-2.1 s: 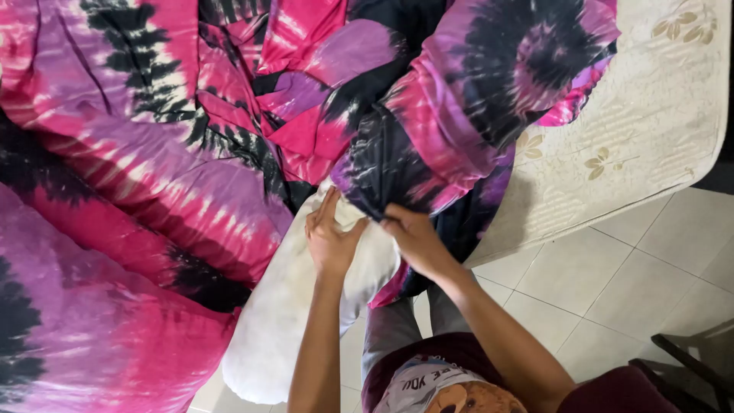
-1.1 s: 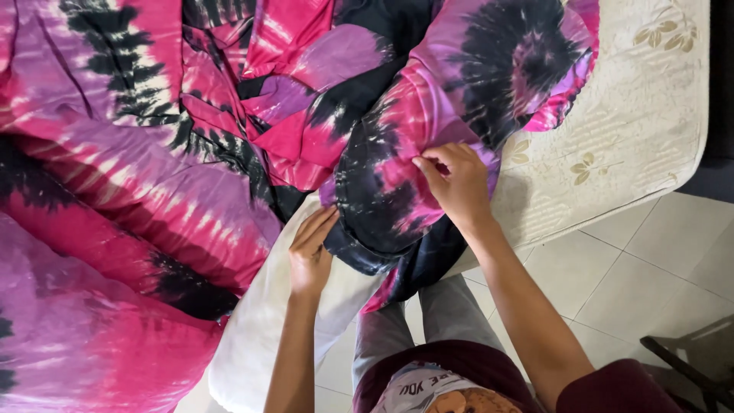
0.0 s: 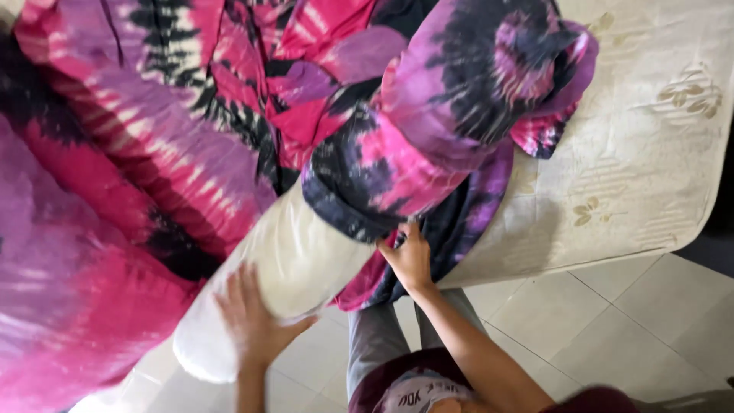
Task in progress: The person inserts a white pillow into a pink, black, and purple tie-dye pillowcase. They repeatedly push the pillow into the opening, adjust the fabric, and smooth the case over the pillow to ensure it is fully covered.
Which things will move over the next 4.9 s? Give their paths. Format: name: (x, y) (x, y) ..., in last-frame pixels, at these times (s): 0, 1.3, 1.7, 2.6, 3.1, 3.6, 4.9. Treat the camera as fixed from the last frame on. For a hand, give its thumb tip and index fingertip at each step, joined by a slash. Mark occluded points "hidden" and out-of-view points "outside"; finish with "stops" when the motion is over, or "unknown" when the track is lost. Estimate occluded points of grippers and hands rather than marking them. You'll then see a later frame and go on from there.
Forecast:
white bolster pillow: (281, 270) (351, 266) (329, 293) (311, 313) (262, 241) (263, 229) (293, 249)
tie-dye bolster pillowcase: (447, 115) (451, 83) (465, 105) (496, 127) (491, 84) (480, 117) (466, 106)
left hand: (319, 319)/(249, 265) (313, 270)/(304, 253) (341, 279)/(321, 253) (361, 300)/(372, 300) (356, 255)/(359, 249) (309, 209)/(292, 192) (262, 222)/(285, 224)
right hand: (380, 242)/(401, 227) (432, 221)/(439, 217) (378, 192)/(387, 209) (374, 222)/(376, 216) (372, 215)/(384, 211) (365, 232)/(376, 209) (343, 169)/(364, 140)

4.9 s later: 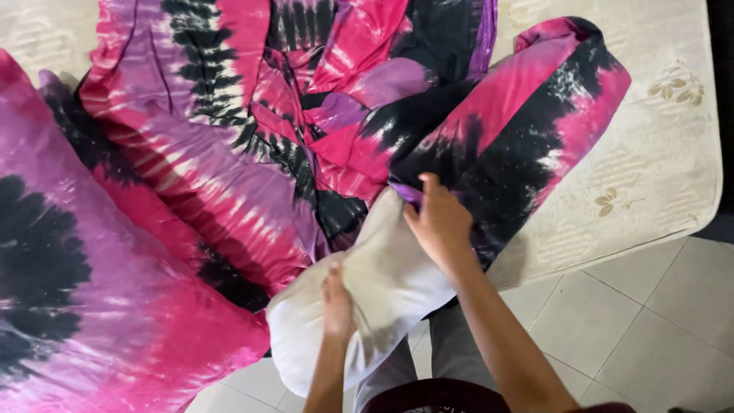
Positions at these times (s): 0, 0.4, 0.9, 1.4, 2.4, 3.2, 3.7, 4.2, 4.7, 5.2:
white bolster pillow: (361, 293) (339, 322) (358, 309) (450, 277) (466, 288) (444, 301) (435, 323) (434, 321) (420, 304) (402, 305)
tie-dye bolster pillowcase: (522, 138) (488, 155) (482, 149) (390, 77) (421, 96) (431, 104) (420, 136) (410, 136) (387, 129) (374, 134)
left hand: (331, 270)/(347, 270) (380, 276)/(389, 267) (359, 261)/(361, 282) (375, 269)/(386, 275) (473, 254)/(401, 245) (374, 273)/(373, 266) (417, 271)/(373, 258) (409, 274)/(373, 263) (402, 264)/(386, 264) (418, 271)/(421, 287)
right hand: (410, 207)/(427, 178) (376, 246)/(382, 251) (481, 230)/(476, 242) (416, 188)/(413, 165) (481, 186)/(476, 176) (424, 224)/(414, 206) (426, 278)/(431, 271) (387, 278)/(397, 274) (445, 209)/(450, 200) (447, 202)/(443, 194)

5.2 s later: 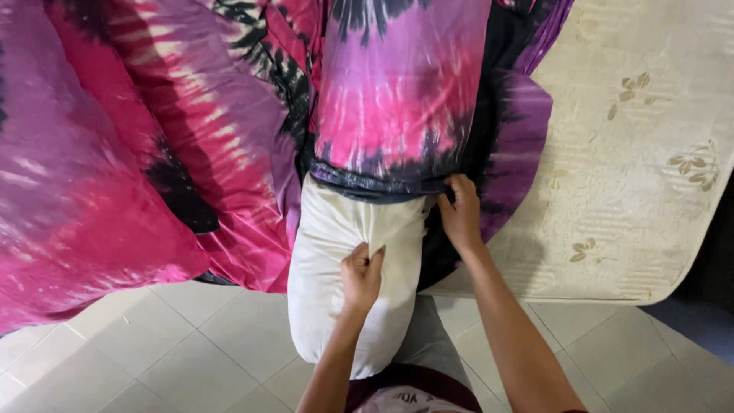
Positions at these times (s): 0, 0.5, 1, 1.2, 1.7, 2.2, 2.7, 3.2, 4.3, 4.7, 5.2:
white bolster pillow: (353, 275) (357, 289) (376, 294) (377, 278) (361, 210) (350, 247) (340, 245) (325, 272) (315, 285) (335, 305) (319, 287)
tie-dye bolster pillowcase: (399, 92) (405, 103) (411, 101) (424, 65) outside (510, 87) (501, 124) (525, 114) (498, 136) (534, 132) (518, 105)
left hand: (383, 249)/(380, 265) (410, 265)/(394, 275) (328, 251)/(306, 250) (331, 264)/(317, 274) (261, 216)/(275, 227) (325, 228)/(306, 198) (386, 247)/(359, 224) (413, 285)/(396, 268) (375, 289)/(355, 270) (402, 317)/(410, 329) (396, 311)/(404, 305)
right hand: (440, 195)/(440, 185) (411, 225)/(415, 207) (383, 251)/(382, 247) (433, 226)/(439, 210) (480, 167)/(486, 164) (482, 227)/(488, 212) (465, 260)/(468, 256) (430, 202)/(442, 194) (418, 261)/(416, 250) (431, 194)/(448, 187) (458, 208)/(439, 194)

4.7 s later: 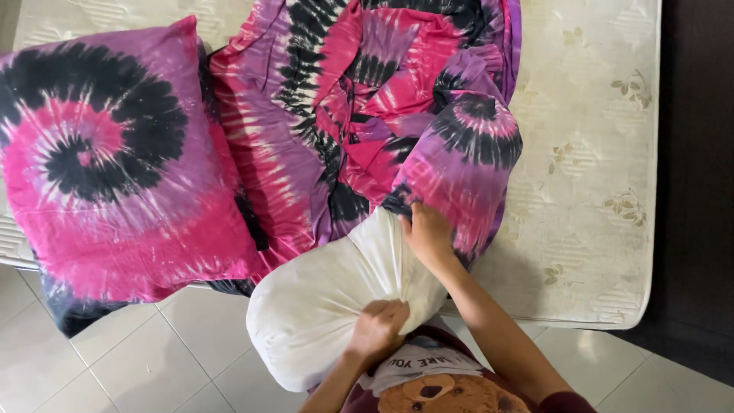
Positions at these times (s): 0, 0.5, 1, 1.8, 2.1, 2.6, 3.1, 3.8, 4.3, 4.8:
white bolster pillow: (342, 298) (331, 287) (315, 281) (310, 281) (309, 265) (314, 258) (317, 253) (315, 247) (314, 260) (297, 289)
tie-dye bolster pillowcase: (459, 172) (447, 159) (422, 175) (421, 179) (415, 182) (422, 179) (422, 180) (428, 184) (423, 188) (421, 199)
left hand: (392, 308)/(399, 316) (388, 309)/(393, 297) (359, 296)/(355, 288) (386, 255)/(364, 235) (370, 233)/(360, 243) (392, 241)/(385, 245) (382, 232)/(373, 237) (400, 149)/(395, 153) (376, 203)/(360, 199) (343, 238)/(340, 251)
right hand: (405, 216)/(415, 212) (422, 222)/(412, 221) (439, 190)/(449, 171) (404, 217)/(402, 220) (420, 196)/(424, 191) (408, 190)/(406, 190) (446, 167)/(447, 169) (516, 142)/(517, 146) (438, 217)/(444, 201) (414, 235)/(415, 238)

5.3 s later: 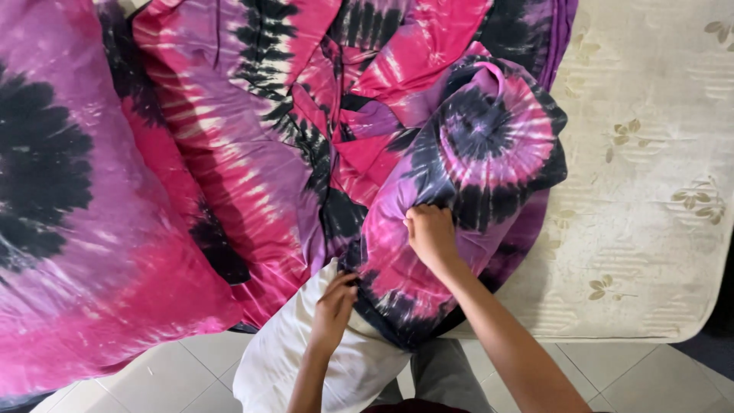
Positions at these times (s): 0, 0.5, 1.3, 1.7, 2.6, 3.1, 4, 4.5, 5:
white bolster pillow: (304, 350) (320, 347) (333, 332) (353, 329) (348, 333) (361, 326) (391, 311) (393, 303) (393, 311)
tie-dye bolster pillowcase: (453, 201) (451, 200) (446, 96) (450, 113) (448, 154) (441, 149) (447, 148) (447, 141) (441, 160)
left hand: (355, 294)/(355, 300) (304, 308)/(288, 316) (445, 347)/(436, 361) (450, 342)/(449, 341) (453, 325)/(454, 319) unknown
right hand: (410, 222)/(411, 223) (363, 288)/(381, 261) (459, 232)/(469, 212) (442, 224)/(452, 207) (411, 285)/(405, 271) (392, 313)/(387, 292) (461, 158)/(461, 153) (444, 202)/(452, 177) (437, 233)/(432, 235)

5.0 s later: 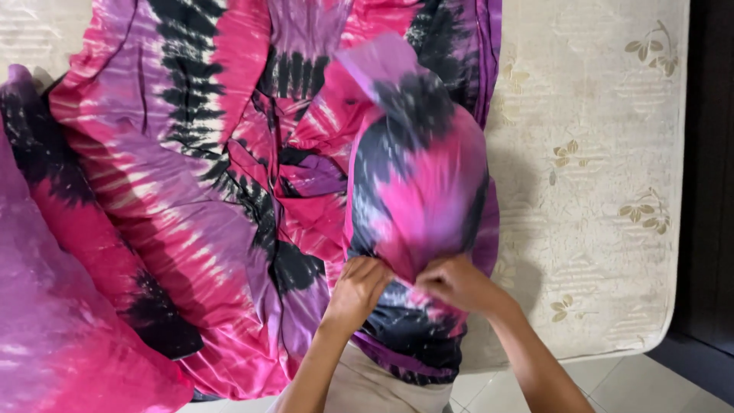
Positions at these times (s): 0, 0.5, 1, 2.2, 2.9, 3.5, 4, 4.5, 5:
white bolster pillow: (378, 388) (366, 392) (372, 398) (280, 409) outside (313, 360) (314, 351) (296, 371) (299, 387)
tie-dye bolster pillowcase: (415, 218) (424, 226) (395, 233) (400, 245) (454, 242) (470, 211) (467, 215) (460, 242) (456, 235)
left hand: (394, 278)/(390, 277) (398, 300)/(397, 296) (347, 267)/(349, 264) (390, 292)/(356, 260) (326, 355)/(318, 352) (402, 354)/(386, 277) (389, 328)/(399, 295) (364, 393)/(373, 375) (387, 371)/(389, 337)
right hand: (418, 296)/(413, 297) (408, 290)/(410, 287) (437, 233)/(442, 210) (427, 236)/(430, 234) (502, 237)/(492, 260) (487, 223)/(498, 210) (453, 271)/(449, 269) (565, 213)/(546, 209) (492, 259)/(507, 241)

